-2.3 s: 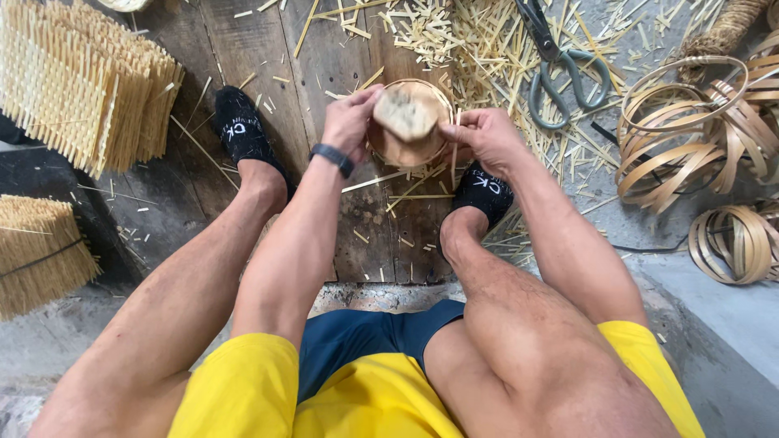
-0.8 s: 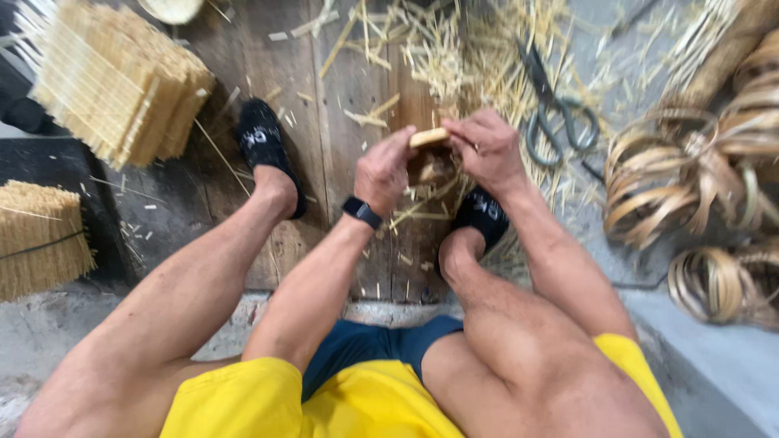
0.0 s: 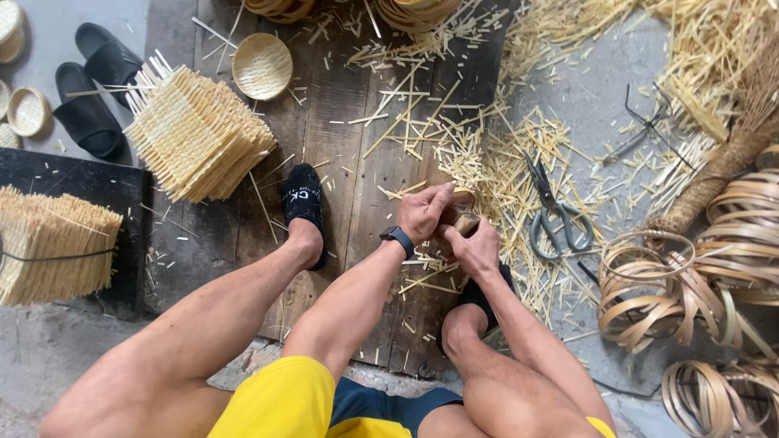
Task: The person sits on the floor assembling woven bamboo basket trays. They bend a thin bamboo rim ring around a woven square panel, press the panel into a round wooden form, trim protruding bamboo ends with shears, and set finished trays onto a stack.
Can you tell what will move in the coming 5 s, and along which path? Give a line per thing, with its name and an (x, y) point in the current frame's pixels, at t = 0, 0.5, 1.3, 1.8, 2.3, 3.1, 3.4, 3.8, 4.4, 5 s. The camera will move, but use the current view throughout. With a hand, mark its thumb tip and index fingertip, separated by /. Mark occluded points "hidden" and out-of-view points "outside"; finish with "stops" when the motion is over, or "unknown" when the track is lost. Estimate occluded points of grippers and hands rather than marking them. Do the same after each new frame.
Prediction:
round wooden form with block handle: (463, 226) (492, 229) (429, 211) (424, 210) (424, 210) (424, 210) hidden hidden hidden hidden
round woven bamboo tray: (458, 202) (373, 25) hidden hidden hidden hidden hidden hidden hidden hidden
woven bamboo panel: hidden hidden hidden (191, 120) (181, 121) (344, 133) (414, 192) (428, 214) (424, 225) (424, 225)
woven bamboo panel: hidden hidden hidden hidden hidden (329, 120) (342, 150) stops
thin bamboo rim ring: (649, 254) (649, 254) (649, 254) (649, 254) (649, 254) (649, 254) (649, 254) (649, 254) (649, 254) (599, 248)
left hand: (447, 186)/(449, 188) (324, 14)/(345, 27) (401, 189)/(396, 178) (207, 150)/(183, 136) (231, 101)/(240, 109) (346, 148)/(355, 144) (413, 231)/(419, 230) (396, 214)/(382, 197) (379, 217)/(358, 196) (454, 211)/(452, 188)
right hand: (448, 231)/(466, 226) (497, 236)/(493, 225) (457, 217)/(450, 214) (467, 233)/(458, 237) (475, 230)/(466, 231) (474, 240)/(465, 240) (474, 234)/(462, 224) (460, 232)/(464, 227) (563, 258)/(568, 257) (634, 274)/(630, 274)

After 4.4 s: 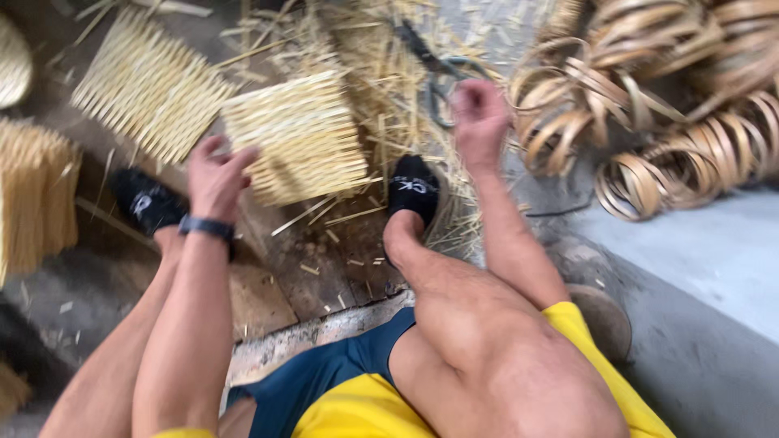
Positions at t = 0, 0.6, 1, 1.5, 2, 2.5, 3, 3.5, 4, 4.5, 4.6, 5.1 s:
thin bamboo rim ring: (560, 73) (486, 66) (387, 175) (349, 247) (221, 115) (277, 177) (284, 136) (302, 130) (302, 135) stops
left hand: (253, 151)/(219, 139) (306, 100)/(287, 73) (328, 124)/(349, 107) (233, 101)/(289, 183) (125, 99)/(191, 102) (222, 100)/(218, 138) (231, 111)/(231, 113) (260, 130)/(257, 123) (259, 132)/(253, 127) (262, 135)/(255, 128) (262, 135)/(257, 128) (271, 106)/(266, 95)
right hand: (460, 96)/(463, 92) (527, 76)/(525, 79) (421, 161)/(420, 112) (298, 182)/(308, 177) (300, 47)/(283, 71) (295, 99)/(327, 138) (330, 99)/(329, 96) (344, 107)/(343, 97) (341, 112)/(341, 105) (341, 116)/(341, 105) (342, 115)/(343, 104) (335, 109)/(340, 102)

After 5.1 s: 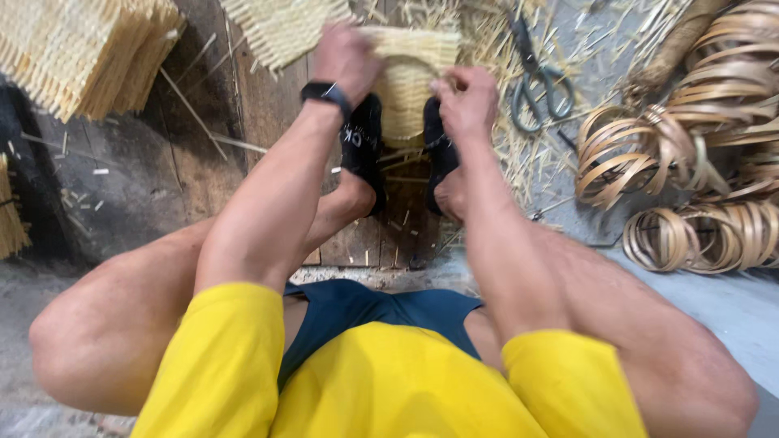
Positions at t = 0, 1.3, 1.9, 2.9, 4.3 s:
woven bamboo panel: (408, 83) (412, 96) (439, 70) (442, 51) (448, 53)
thin bamboo rim ring: (402, 95) (401, 97) (412, 85) (420, 81) (418, 88)
large metal shears: (533, 73) (533, 73) (546, 71) (500, 110) (490, 89)
left hand: (384, 56)/(384, 44) (422, 64)/(420, 42) (413, 119)/(398, 87) (427, 112)/(422, 71) (431, 115)/(424, 65)
right hand: (441, 80)/(446, 76) (537, 29)/(547, 42) (532, 113)/(554, 93) (469, 142)/(477, 147) (503, 104)/(514, 104)

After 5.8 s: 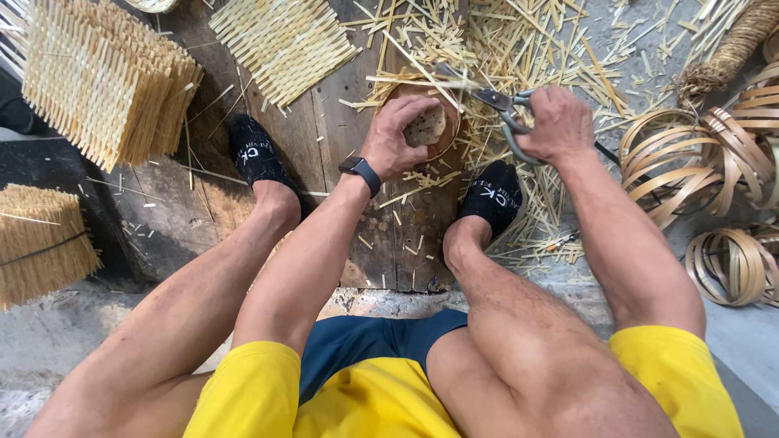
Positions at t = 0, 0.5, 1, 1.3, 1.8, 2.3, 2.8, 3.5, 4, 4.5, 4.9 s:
round wooden form with block handle: (425, 124) (420, 129) (418, 123) (422, 122) (414, 118) (420, 125) (424, 133) (428, 157) (433, 137) stops
woven bamboo panel: (416, 103) (414, 106) (413, 102) (415, 100) (414, 101) (419, 119) (422, 123) (432, 141) stops
thin bamboo rim ring: (421, 120) (415, 121) (416, 118) (418, 116) (413, 117) (419, 124) (421, 128) (432, 147) stops
large metal shears: (505, 107) (502, 113) (499, 117) (491, 114) (489, 112) (498, 115) (503, 107) (558, 76) stops
left hand: (423, 148)/(434, 102) (428, 158)/(421, 110) (431, 146)/(405, 97) (433, 141)/(409, 95) (419, 140)/(402, 93) (406, 146)/(420, 101) (419, 160)/(438, 121) (418, 124)/(416, 109) (406, 122)/(406, 120) (404, 144)/(411, 149) (414, 161)/(414, 147)
right hand: (515, 123)/(541, 115) (522, 115)/(536, 118) (521, 118)/(533, 120) (510, 118)/(525, 116) (506, 117)/(526, 116) (511, 114)/(532, 125) (517, 113)/(538, 118) (460, 132)/(462, 124) (469, 141)/(467, 142) (465, 146)/(468, 152) (456, 156)/(464, 159)

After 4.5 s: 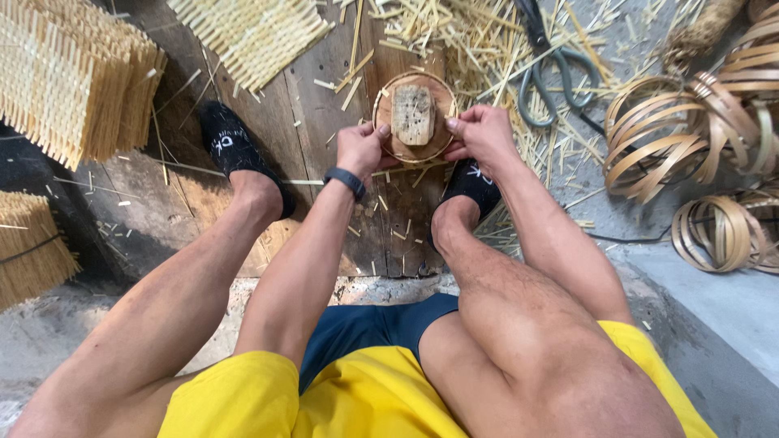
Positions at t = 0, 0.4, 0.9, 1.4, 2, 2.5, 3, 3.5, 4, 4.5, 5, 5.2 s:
round wooden form with block handle: (414, 116) (418, 117) (439, 103) (443, 87) (451, 88) (418, 54) (413, 60) (382, 88) hidden hidden hidden hidden
woven bamboo panel: (415, 118) (416, 119) (412, 82) (396, 81) outside hidden hidden hidden hidden hidden hidden hidden
woven bamboo panel: (248, 30) (248, 30) (248, 30) (248, 30) (248, 30) (248, 30) (248, 30) outside (386, 87) (378, 87) (375, 98) (371, 101)
thin bamboo rim ring: (415, 118) (416, 118) (412, 82) (396, 81) outside hidden hidden hidden hidden hidden hidden hidden
left hand: (387, 122)/(394, 127) (398, 140)/(397, 125) (420, 96)/(404, 76) (370, 27)/(373, 59) outside (380, 65)/(373, 50) (404, 73)/(393, 41) (282, 46)/(259, 12) (380, 155)/(389, 135) (346, 96)/(339, 94) (338, 112)/(331, 104) (334, 112)/(323, 96)
right hand: (450, 121)/(453, 127) (441, 132)/(449, 135) (421, 116)/(427, 98) (445, 98)/(436, 100) (461, 94)/(443, 100) (441, 73)/(429, 70) (440, 70)/(448, 60) (421, 100)/(422, 97) (424, 90)/(424, 78) (410, 90)/(424, 81) (407, 96)/(427, 80) (525, 81)/(537, 72)

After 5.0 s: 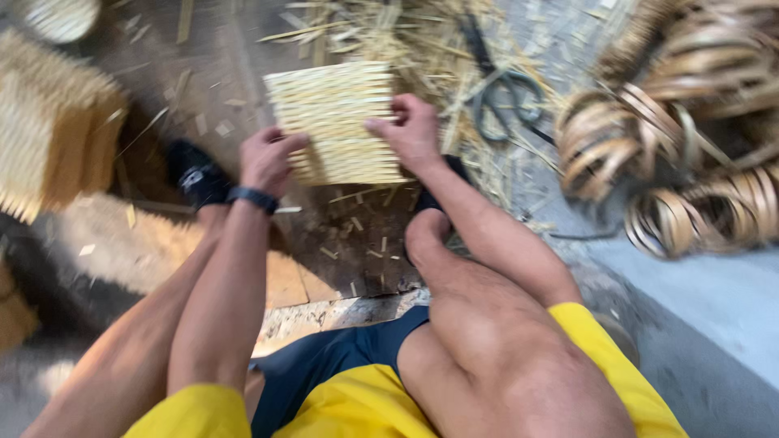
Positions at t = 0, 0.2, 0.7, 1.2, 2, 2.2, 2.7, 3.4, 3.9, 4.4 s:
small bunch of bamboo rings: (661, 223) (661, 223) (661, 223) (661, 223) (654, 223) (631, 221) (662, 148) (656, 141) stops
thin bamboo rim ring: hidden hidden hidden hidden hidden hidden hidden (687, 120) (706, 145) (448, 232)
left hand: (304, 140)/(296, 133) (299, 140)/(287, 126) (249, 133)/(227, 123) (235, 138)/(217, 128) (227, 151)/(210, 139) (223, 151)/(207, 140) (224, 149)/(210, 138) (218, 144)/(204, 134) (220, 137)/(203, 122) (364, 42)/(391, 140)
right hand: (368, 120)/(386, 104) (475, 99)/(485, 91) (658, 161)/(679, 149) (647, 165)/(639, 161) (622, 225)/(676, 231) (599, 227)/(623, 227) (622, 161)/(621, 156) (652, 112)/(668, 97) (740, 109)/(740, 99) (430, 166)/(446, 164)

